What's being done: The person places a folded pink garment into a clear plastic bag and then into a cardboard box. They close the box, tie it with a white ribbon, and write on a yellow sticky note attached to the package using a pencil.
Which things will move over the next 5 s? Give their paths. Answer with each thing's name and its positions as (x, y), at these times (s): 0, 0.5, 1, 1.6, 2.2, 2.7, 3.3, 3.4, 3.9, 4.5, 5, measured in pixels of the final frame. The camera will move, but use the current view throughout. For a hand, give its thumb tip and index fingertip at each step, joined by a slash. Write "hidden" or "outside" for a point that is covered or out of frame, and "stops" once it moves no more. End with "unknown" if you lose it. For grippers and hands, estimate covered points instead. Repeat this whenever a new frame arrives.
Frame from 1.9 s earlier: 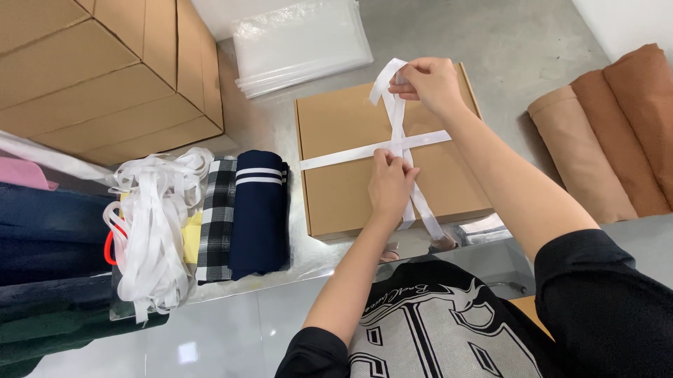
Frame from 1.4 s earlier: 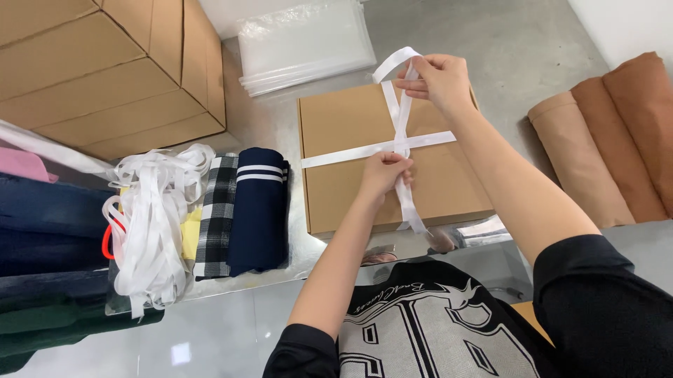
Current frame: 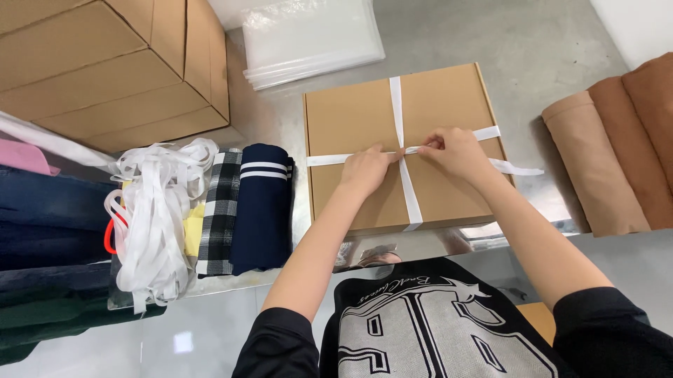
white gift ribbon: (404, 151) (402, 150) (396, 162) (401, 161) (400, 173) (400, 170) (399, 168) (399, 168) (400, 166) (402, 171) (407, 171)
left hand: (379, 163)/(404, 156) (381, 159)/(386, 139) (375, 174)/(373, 174) (378, 166)/(371, 172) (405, 156)/(399, 170) (400, 160)/(403, 168) (400, 170)/(408, 163) (400, 170)/(407, 162) (406, 168)/(407, 160) (401, 168)/(407, 164) (405, 176)/(408, 174)
right hand: (421, 154)/(425, 146) (422, 156)/(423, 161) (408, 169)/(418, 178) (427, 146)/(431, 163) (407, 168)/(409, 179) (406, 170)/(399, 169) (407, 169)/(396, 160) (406, 170)/(394, 161) (408, 171)/(407, 154) (411, 170)/(410, 158) (416, 167)/(412, 161)

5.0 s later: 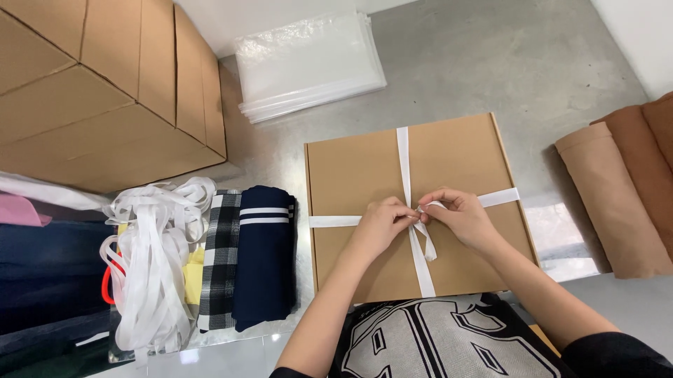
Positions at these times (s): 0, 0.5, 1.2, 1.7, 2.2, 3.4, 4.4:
left hand: (414, 219)/(417, 217) (412, 214)/(416, 212) (414, 214)/(416, 211) (377, 206)/(376, 206) (416, 219)/(409, 203) (403, 217)/(403, 210) (414, 214)/(412, 209)
right hand: (425, 210)/(422, 203) (423, 204)/(420, 198) (423, 211)/(420, 205) (442, 206)/(440, 202) (437, 198)/(434, 191) (425, 212)/(426, 203) (423, 223)/(430, 217)

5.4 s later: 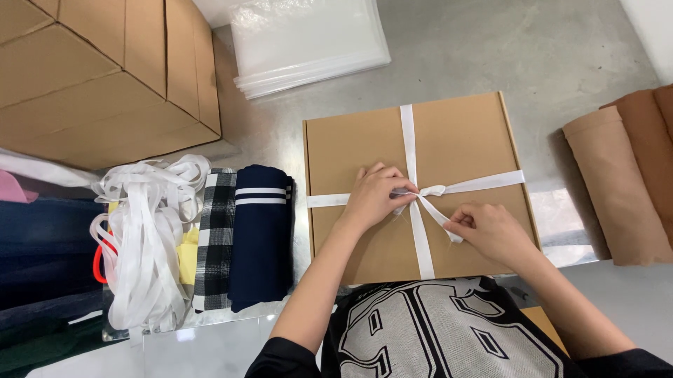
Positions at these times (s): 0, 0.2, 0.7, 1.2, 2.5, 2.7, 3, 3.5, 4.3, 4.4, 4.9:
left hand: (414, 199)/(414, 194) (408, 198)/(411, 180) (386, 198)/(380, 196) (396, 211)/(390, 212) (396, 213)/(386, 214) (391, 214)/(382, 215) (373, 218)/(364, 219) (404, 207)/(391, 210) (391, 215)/(387, 215) stops
right hand: (449, 229)/(453, 230) (441, 209)/(445, 202) (414, 200)/(414, 192) (415, 198)/(416, 193) (413, 200)/(412, 195) (414, 199)/(413, 195) (421, 194)/(421, 189) (421, 195)/(421, 190) (418, 198)/(415, 192) (418, 198)/(416, 192) (414, 203)/(406, 196)

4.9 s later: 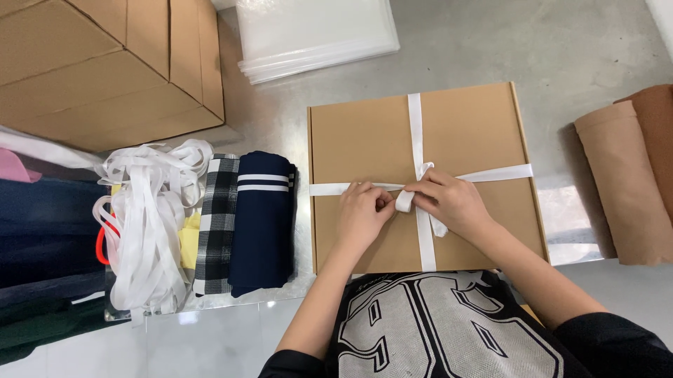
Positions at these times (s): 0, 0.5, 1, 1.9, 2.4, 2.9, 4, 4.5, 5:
white gift ribbon: (413, 191) (411, 187) (413, 185) (415, 185) (419, 186) (419, 189) (421, 178) stops
left hand: (394, 204)/(388, 206) (408, 214)/(402, 213) (400, 209)/(390, 207) (388, 177)/(391, 179) (383, 179)/(383, 183) (374, 169)/(372, 169) (412, 172)/(417, 168) (423, 185)/(420, 178) (418, 184)/(420, 178)
right hand: (419, 195)/(412, 187) (415, 179)/(415, 178) (418, 177)/(414, 167) (421, 170)/(420, 169) (456, 182)/(454, 180) (445, 184)/(452, 184) (438, 178)/(439, 172) (427, 167)/(424, 158) (427, 181)/(418, 177)

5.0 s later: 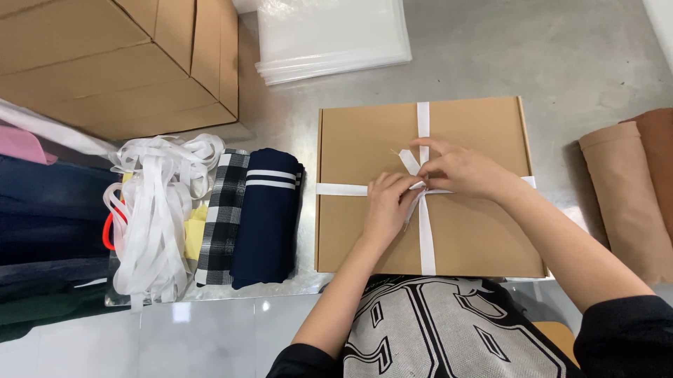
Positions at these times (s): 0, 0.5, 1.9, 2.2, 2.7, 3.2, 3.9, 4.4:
white gift ribbon: (423, 186) (425, 190) (421, 191) (416, 189) (417, 193) (422, 186) (345, 189) (345, 189)
pile of white ribbons: (159, 213) (159, 213) (159, 213) (159, 213) (159, 213) (159, 213) (159, 213) (140, 206)
left hand: (420, 189)/(423, 184) (426, 181)/(422, 176) (396, 177)/(396, 168) (399, 197)/(389, 179) (404, 211)/(397, 198) (356, 212)/(353, 204) (162, 248)/(163, 244) (166, 256)/(157, 248)
right hand: (429, 187)/(420, 182) (442, 201)/(443, 199) (420, 193)/(429, 188) (418, 196)/(422, 190) (420, 193)/(426, 192) (401, 178)/(403, 178) (205, 233)/(207, 218) (211, 232)/(211, 224)

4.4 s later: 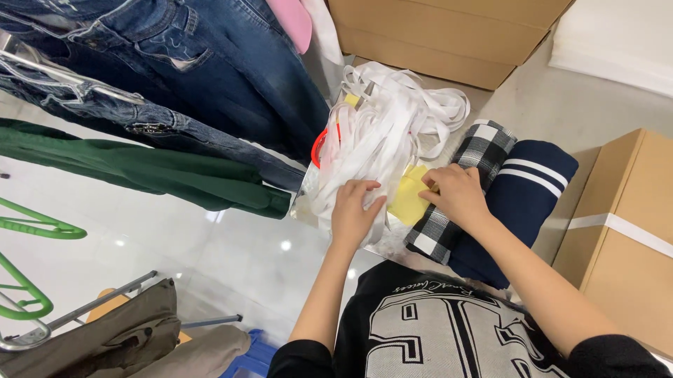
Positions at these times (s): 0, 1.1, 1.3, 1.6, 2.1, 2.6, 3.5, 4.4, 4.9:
yellow pencil: hidden hidden hidden hidden hidden (404, 157) (470, 208) (472, 205) (623, 222)
yellow sticky note: (410, 195) (410, 195) (410, 195) (410, 195) (410, 195) (410, 195) (418, 188) (416, 197) (599, 223)
left hand: (386, 201)/(378, 188) (375, 209)/(364, 164) (348, 194)/(341, 160) (337, 188)/(341, 162) (373, 203)/(353, 165) (356, 204)/(362, 171) (407, 200)/(406, 179) (401, 184)/(400, 180) (541, 230)/(549, 243)
right hand: (424, 195)/(427, 187) (425, 178)/(418, 157) (426, 176)/(416, 164) (385, 193)/(382, 190) (378, 192)/(376, 188) (395, 179)/(392, 177) (431, 223)/(422, 214) (427, 214)/(422, 204) (585, 203)/(570, 188)

